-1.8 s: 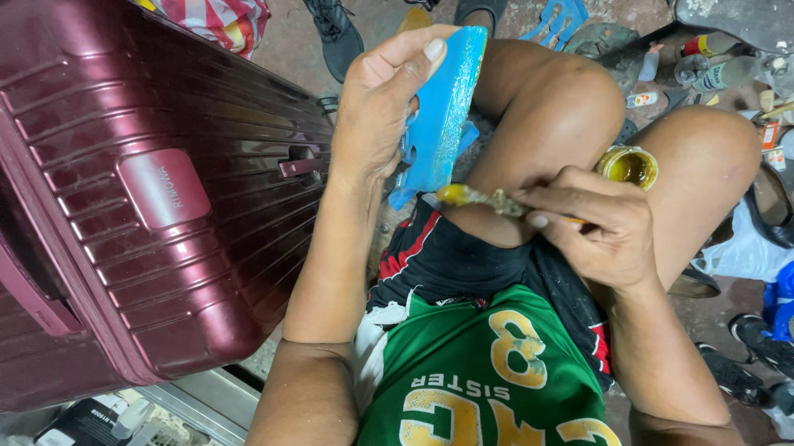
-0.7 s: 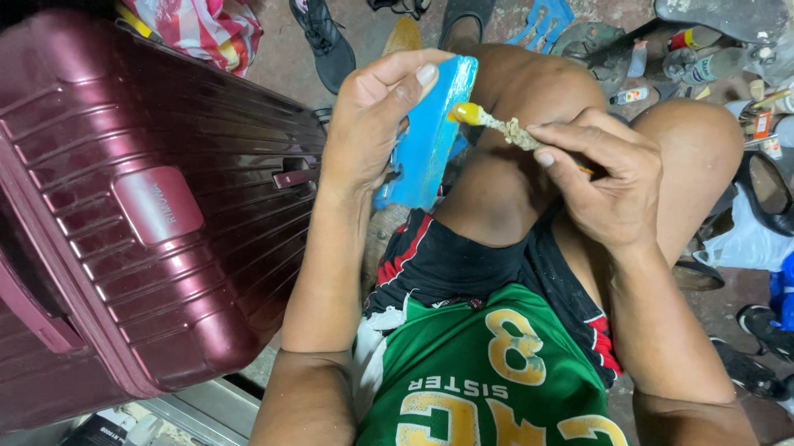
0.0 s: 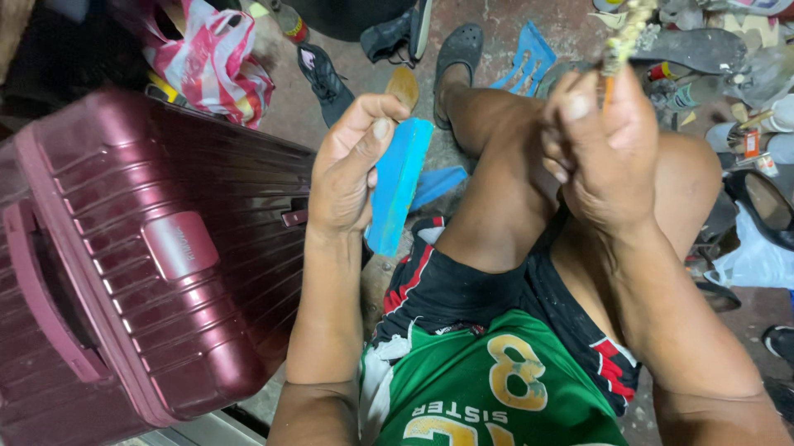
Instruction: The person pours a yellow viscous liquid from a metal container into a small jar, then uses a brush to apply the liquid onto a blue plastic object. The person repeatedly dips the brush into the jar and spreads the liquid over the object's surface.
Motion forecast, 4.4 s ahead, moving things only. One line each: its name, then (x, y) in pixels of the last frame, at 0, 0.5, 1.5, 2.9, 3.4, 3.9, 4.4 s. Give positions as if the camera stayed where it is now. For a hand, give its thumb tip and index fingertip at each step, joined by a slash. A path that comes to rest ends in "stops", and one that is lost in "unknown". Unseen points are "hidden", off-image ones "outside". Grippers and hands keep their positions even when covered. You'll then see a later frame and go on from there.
blue plastic sandal upper: (401, 186) (397, 200) (400, 155) (376, 110) (422, 113) (436, 114) (438, 108)
glue-crusted brush: (617, 52) (458, 54) (509, 13) (649, 145) (655, 196) (659, 234) (761, 272)
left hand: (382, 122)/(402, 112) (376, 118)/(406, 111) (360, 122)/(404, 122) (403, 140)/(389, 133) (444, 146)/(424, 135) (467, 156)/(437, 133) (470, 156)/(418, 82)
right hand: (565, 102)/(580, 119) (423, 141)/(406, 98) (456, 109)/(503, 79) (665, 173)/(672, 164) (625, 217)/(635, 223) (692, 247)/(676, 230) (792, 285)/(753, 277)

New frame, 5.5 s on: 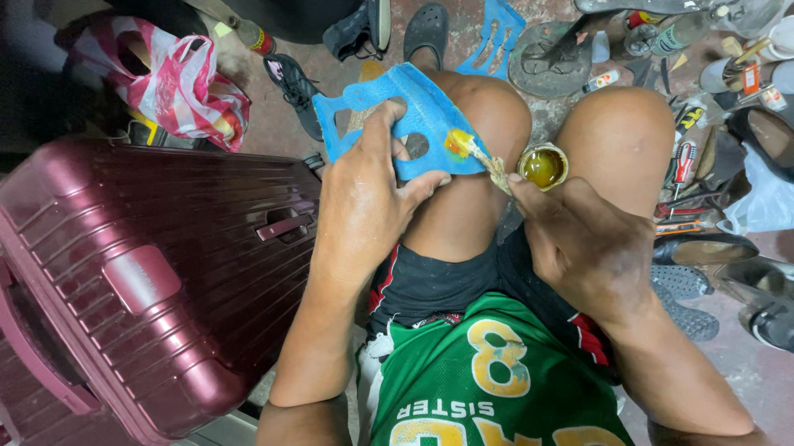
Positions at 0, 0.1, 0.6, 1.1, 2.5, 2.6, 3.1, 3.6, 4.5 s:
glue-crusted brush: (499, 175) (498, 166) (502, 169) (490, 148) (479, 136) (480, 141) (492, 180) (499, 198) (497, 185)
left hand: (443, 181)/(397, 107) (443, 187)/(400, 110) (446, 187)/(402, 113) (449, 187)/(413, 110) (451, 188)/(407, 113) (449, 185)/(403, 111) (432, 174)/(379, 105) (435, 175)/(381, 104) (436, 181)/(390, 115)
right hand: (533, 208)/(511, 183) (528, 201)/(510, 173) (536, 206)/(517, 183) (517, 187)/(502, 157) (512, 179)/(490, 145) (514, 186)/(492, 152) (523, 211)/(507, 191) (526, 229)/(512, 205) (524, 215)/(513, 194)

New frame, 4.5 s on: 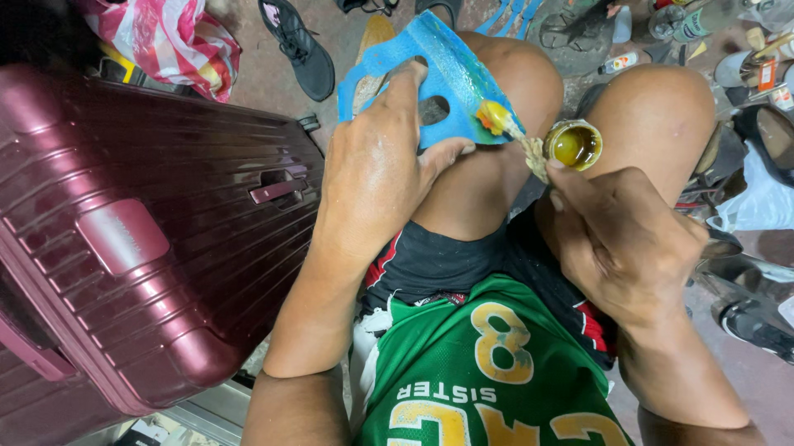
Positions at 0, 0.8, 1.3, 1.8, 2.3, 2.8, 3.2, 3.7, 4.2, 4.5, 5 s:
blue plastic sandal upper: (428, 84) (431, 89) (424, 94) (426, 97) (432, 96) (430, 100) (429, 107) (423, 110) (423, 112) (424, 115) (425, 122)
glue-crusted brush: (535, 157) (534, 165) (528, 157) (527, 147) (534, 160) (529, 149) (525, 137) (519, 122) (512, 109) (510, 99) (504, 70)
left hand: (464, 148)/(423, 65) (468, 153)/(425, 72) (467, 159)/(426, 75) (468, 162)/(429, 75) (471, 161)/(434, 74) (473, 166)/(438, 80) (475, 165)/(442, 82) (473, 169)/(443, 87) (471, 170)/(445, 88) (472, 171)/(447, 90) (472, 178)/(452, 104)
right hand: (559, 192)/(553, 168) (556, 196)/(552, 176) (553, 187)/(546, 166) (552, 181)/(547, 159) (556, 191)/(553, 169) (551, 180)/(547, 160) (551, 173)/(543, 148) (547, 167)/(534, 135) (543, 149)/(529, 121) (543, 142)/(526, 112) (537, 121)/(529, 95)

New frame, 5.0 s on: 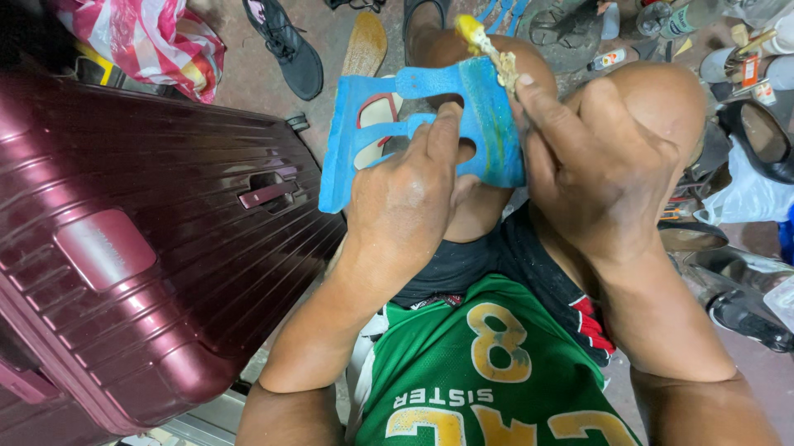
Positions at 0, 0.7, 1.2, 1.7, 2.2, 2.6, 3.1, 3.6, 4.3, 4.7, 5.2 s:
blue plastic sandal upper: (424, 124) (428, 117) (422, 119) (415, 128) (429, 133) (435, 129) (438, 121) (436, 106) (449, 101) (443, 103) (425, 105)
glue-crusted brush: (506, 71) (548, 135) (557, 141) (634, 49) (599, 158) (565, 181) (673, 179) (613, 171) (571, 181) (551, 190) (562, 176)
left hand: (472, 181)/(453, 105) (471, 182)/(448, 99) (462, 183)/(453, 101) (453, 195)/(443, 118) (458, 202)/(452, 117) (461, 200)/(453, 118) (456, 189)/(432, 100) (452, 176)/(426, 98) (472, 180)/(442, 114) (465, 179)/(442, 107) (461, 181)/(440, 113)
right hand: (540, 123)/(532, 96) (588, 168)/(573, 140) (606, 175)/(582, 144) (657, 99)/(662, 66) (683, 202)/(661, 165) (619, 201)/(594, 175) (715, 208)/(697, 173) (640, 194)/(631, 169) (625, 205)/(605, 171) (620, 210)/(590, 184) (624, 203)/(596, 171)

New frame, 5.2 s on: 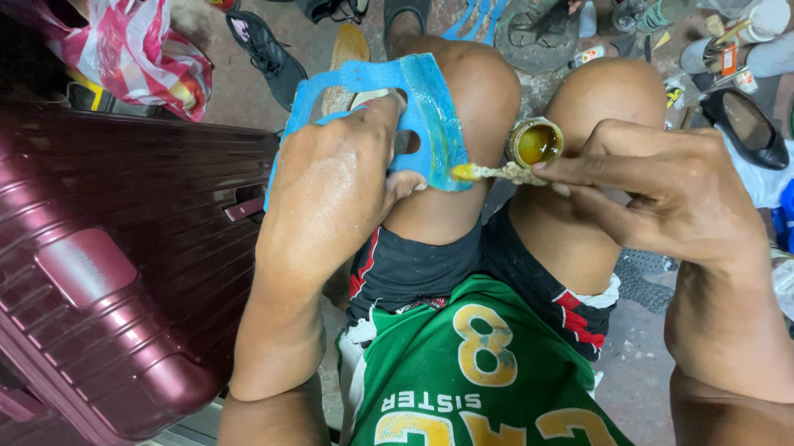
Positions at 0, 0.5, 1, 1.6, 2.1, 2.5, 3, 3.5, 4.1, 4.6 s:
blue plastic sandal upper: (378, 114) (368, 123) (363, 139) (375, 133) (376, 134) (366, 126) (360, 130) (351, 106) (183, 51) (289, 82)
glue-crusted brush: (521, 175) (517, 121) (540, 69) (548, 80) (561, 84) (536, 159) (516, 102) (603, 5) outside outside
left hand: (420, 184)/(392, 121) (416, 190)/(401, 126) (411, 199)/(400, 144) (420, 193)/(418, 129) (420, 193)/(418, 128) (411, 190)/(398, 117) (398, 166)/(407, 128) (389, 173)/(344, 92) (127, 160)/(202, 47) (121, 53)/(237, 14)
right hand: (581, 198)/(551, 169) (569, 147)/(546, 113) (573, 87)/(567, 62) (580, 91)/(568, 67) (585, 97)/(577, 63) (571, 163)/(558, 138) (561, 123)/(542, 88) (603, 67)/(597, 39) (453, 84)/(472, 60) (385, 84)/(428, 41)

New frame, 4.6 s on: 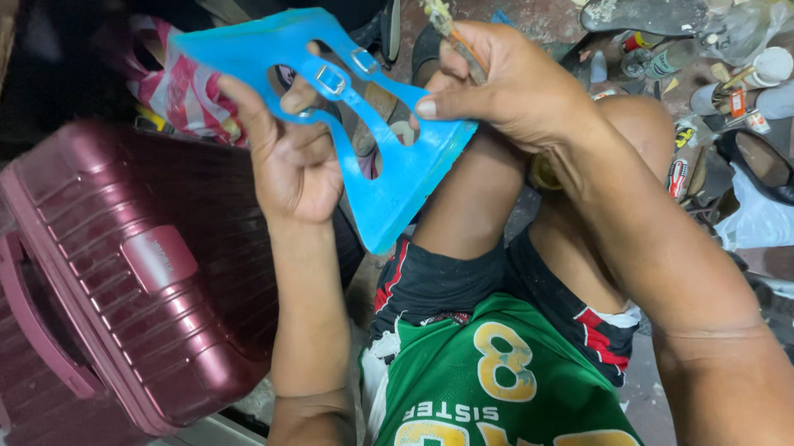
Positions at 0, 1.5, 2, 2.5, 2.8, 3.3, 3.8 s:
blue plastic sandal upper: (347, 111) (370, 174) (346, 142) (337, 140) (333, 135) (344, 123) (361, 105)
glue-crusted brush: (447, 27) (416, 69) (432, 76) (438, 76) (561, 95) (618, 150) (634, 194)
left hand: (221, 88)/(310, 60) (352, 159)/(345, 130) (318, 134)/(335, 138) (338, 131)/(341, 139) (337, 130)/(337, 135) (351, 123)/(348, 118) (363, 109)/(356, 98)
right hand: (426, 114)/(463, 81) (413, 97)/(401, 115) (402, 135)/(412, 112) (412, 121)/(429, 123) (570, 121)/(577, 114) (647, 176)/(640, 164) (669, 207)/(652, 187)

